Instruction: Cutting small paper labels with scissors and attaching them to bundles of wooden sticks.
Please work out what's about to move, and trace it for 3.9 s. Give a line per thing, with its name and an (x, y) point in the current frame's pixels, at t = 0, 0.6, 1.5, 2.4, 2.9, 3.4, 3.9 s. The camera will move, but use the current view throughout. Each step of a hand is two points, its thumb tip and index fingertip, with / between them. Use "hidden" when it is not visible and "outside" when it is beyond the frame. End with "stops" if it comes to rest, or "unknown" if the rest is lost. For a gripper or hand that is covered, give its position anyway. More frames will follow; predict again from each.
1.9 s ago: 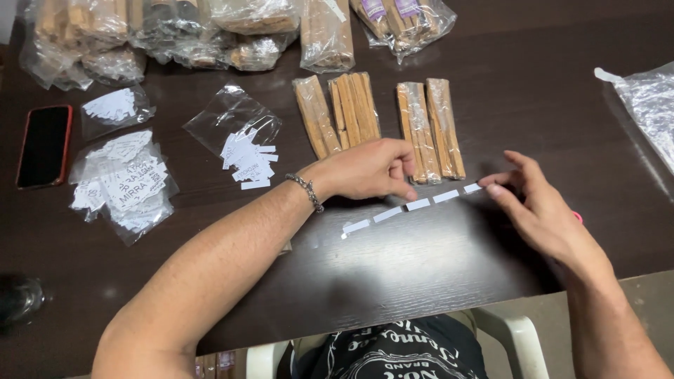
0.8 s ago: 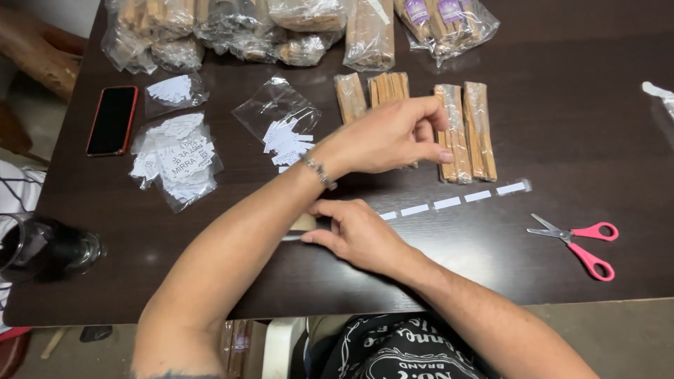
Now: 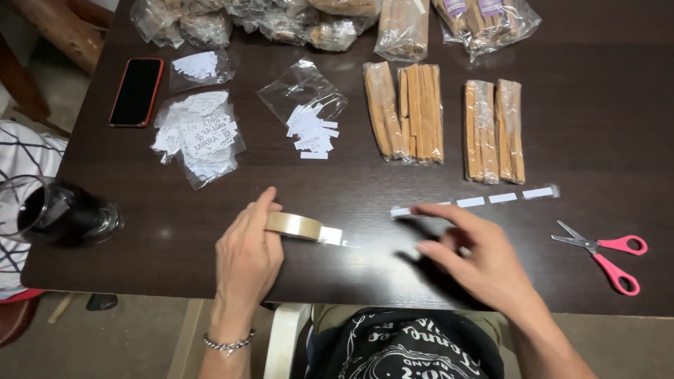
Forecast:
roll of clear tape: (293, 226) (251, 228) (262, 329) (273, 337) (272, 342) (270, 337) (272, 326)
left hand: (260, 227)/(272, 193) (224, 236)/(227, 203) (245, 312)/(258, 297) (279, 334)/(291, 333) (278, 336)/(289, 335) (282, 327)/(293, 322) (274, 286)/(261, 312)
right hand: (416, 248)/(413, 212) (473, 274)/(469, 250) (303, 314)/(291, 317) (268, 291)/(257, 279) (271, 298)/(260, 272) (288, 377)/(297, 343) outside/(320, 368)

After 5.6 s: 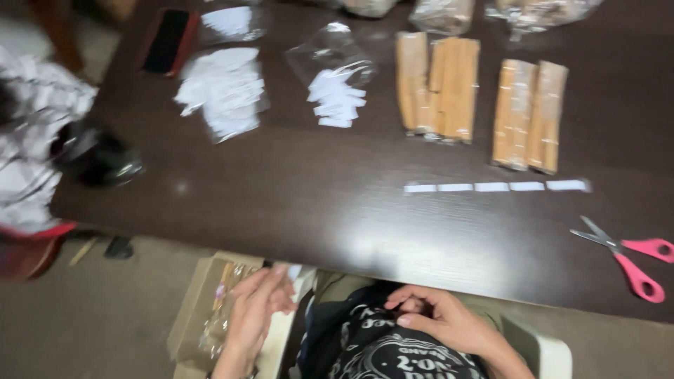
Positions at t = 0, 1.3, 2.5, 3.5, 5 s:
pink-handled scissors: (622, 253) (622, 253) (617, 258) (559, 360) (624, 358)
tape strip of white labels: (492, 186) (492, 186) (492, 186) (536, 207) (503, 240)
right hand: (396, 319)/(386, 307) (653, 281)/(665, 257) (651, 293)/(657, 267) outside/(525, 349) (595, 374)/(589, 324)

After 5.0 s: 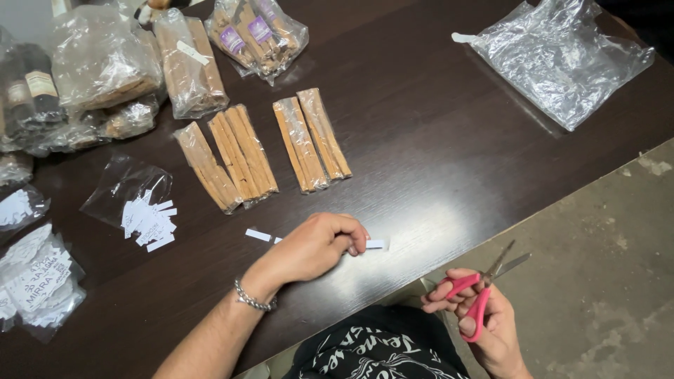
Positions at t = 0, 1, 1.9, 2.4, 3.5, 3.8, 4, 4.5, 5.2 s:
pink-handled scissors: (482, 284) (399, 281) (420, 265) (453, 252) (403, 283) (402, 283) (404, 284) (502, 275) (461, 186)
tape strip of white labels: (358, 245) (371, 237) (366, 237) (365, 226) (346, 263) (346, 265) (345, 266) (330, 301) (246, 348)
cut taped white label: hidden hidden hidden hidden hidden hidden hidden (398, 245) (262, 250)
left hand: (345, 240)/(363, 257) (367, 246)/(370, 248) (359, 244)/(364, 246) (365, 238)/(381, 230) (367, 260)/(402, 241) (368, 264)/(403, 245) (366, 265)/(402, 243) (364, 304)/(409, 253) (257, 346)/(267, 251)
right hand: (460, 320)/(447, 274) (393, 317)/(380, 289) (409, 296)/(395, 276) (483, 278)/(414, 269) (405, 328)/(389, 299) (404, 327)/(388, 298) (403, 322)/(389, 297) (474, 314)/(463, 253) (469, 211)/(478, 186)

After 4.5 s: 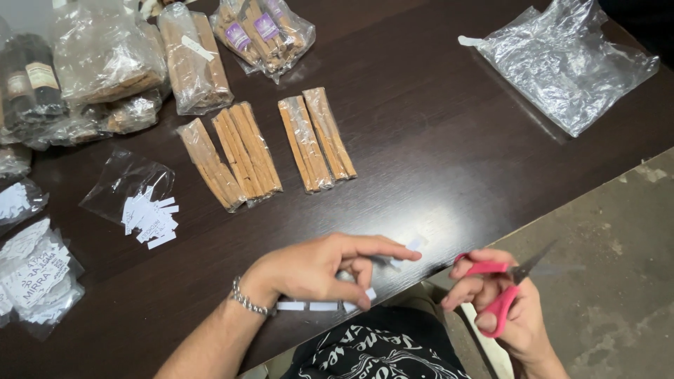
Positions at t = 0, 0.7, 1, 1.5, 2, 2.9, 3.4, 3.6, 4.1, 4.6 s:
pink-handled scissors: (509, 282) (467, 191) (469, 183) (459, 181) (463, 185) stops
tape strip of white labels: (337, 305) (257, 354) (203, 369) (257, 367) (323, 360) (305, 366) (309, 368) (319, 357) (377, 299) (370, 299)
cut taped white label: (405, 251) (272, 257) (222, 278) (293, 281) (367, 306) (442, 288) (436, 292) stops
left hand: (370, 309)/(416, 259) (267, 352)/(279, 256) (212, 376)/(235, 280) (274, 365)/(302, 287) (321, 370)/(374, 313) (343, 349)/(360, 325) (347, 349)/(372, 301) (357, 327)/(371, 269) (373, 271)/(354, 260) (372, 324)/(379, 292)
right hand: (480, 321)/(469, 259) (474, 217)/(484, 193) (487, 198)/(485, 187) (470, 202)/(461, 175) (370, 306)/(366, 305) (451, 296)/(453, 298) (448, 317)/(445, 278) (468, 307)/(478, 262) (375, 303)/(379, 315) (373, 316)/(376, 317)

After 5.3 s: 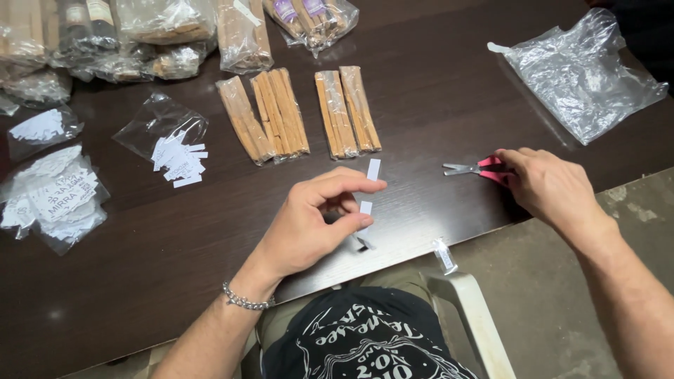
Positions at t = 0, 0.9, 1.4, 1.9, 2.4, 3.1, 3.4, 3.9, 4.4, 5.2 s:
pink-handled scissors: (479, 169) (418, 238) (410, 238) (525, 240) (451, 281) (426, 308) (450, 306) (436, 288) (406, 279) (383, 270)
tape strip of white labels: (366, 207) (367, 225) (367, 230) (364, 315) (380, 358) (367, 316) (362, 298) (352, 266) (338, 249) (331, 267)
cut taped white label: hidden hidden hidden (386, 262) (413, 294) (412, 268) (412, 282) (402, 276) stops
left hand: (370, 219)/(383, 189) (365, 240)/(393, 202) (366, 243)/(396, 208) (366, 332)/(397, 254) (372, 350)/(417, 313) (367, 313)/(387, 315) (369, 319)/(387, 316) (352, 260)/(361, 268) (339, 260)/(353, 211) (334, 270)/(370, 232)
right hand: (505, 173)/(497, 158) (438, 280)/(418, 254) (430, 276)/(407, 252) (482, 281)/(477, 232) (423, 296)/(429, 257) (426, 288)/(424, 287) (431, 307)/(448, 298) (427, 338)/(410, 277) (417, 324)/(399, 289) (403, 310)/(382, 288)

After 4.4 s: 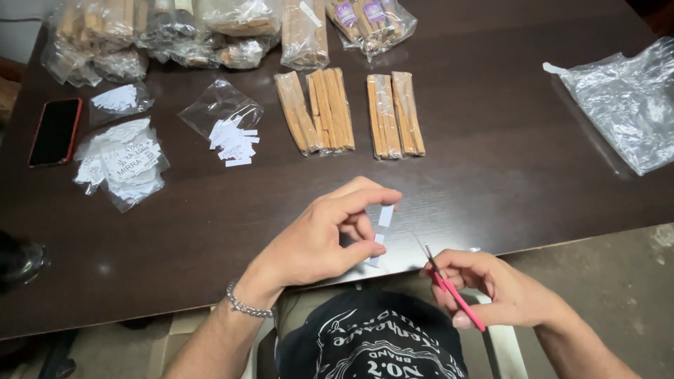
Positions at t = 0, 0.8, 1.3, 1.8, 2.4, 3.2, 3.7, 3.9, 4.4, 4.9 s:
pink-handled scissors: (440, 279) (416, 268) (498, 303) (498, 307) (448, 282) (421, 217) (377, 245) (382, 240) (381, 248) (405, 269)
tape strip of white labels: (380, 238) (371, 254) hidden hidden hidden (327, 264) (354, 251) (358, 250) (357, 249) (324, 234)
left hand: (380, 249)/(400, 203) (374, 257)/(413, 226) (343, 272)/(394, 243) (364, 294)/(412, 284) (376, 298)/(399, 288) (330, 261)/(328, 218) (339, 234)/(312, 194) (324, 235)/(327, 232) (352, 288)/(342, 245) (330, 258)/(329, 229)
right hand: (448, 323)/(432, 289) (433, 310)/(414, 286) (518, 353)/(453, 306) (506, 360)/(459, 310) (444, 338)/(413, 280) (410, 262)/(396, 232) (358, 275)/(367, 244) (363, 273)/(369, 240) (365, 268)/(374, 243) (409, 317)/(405, 287)

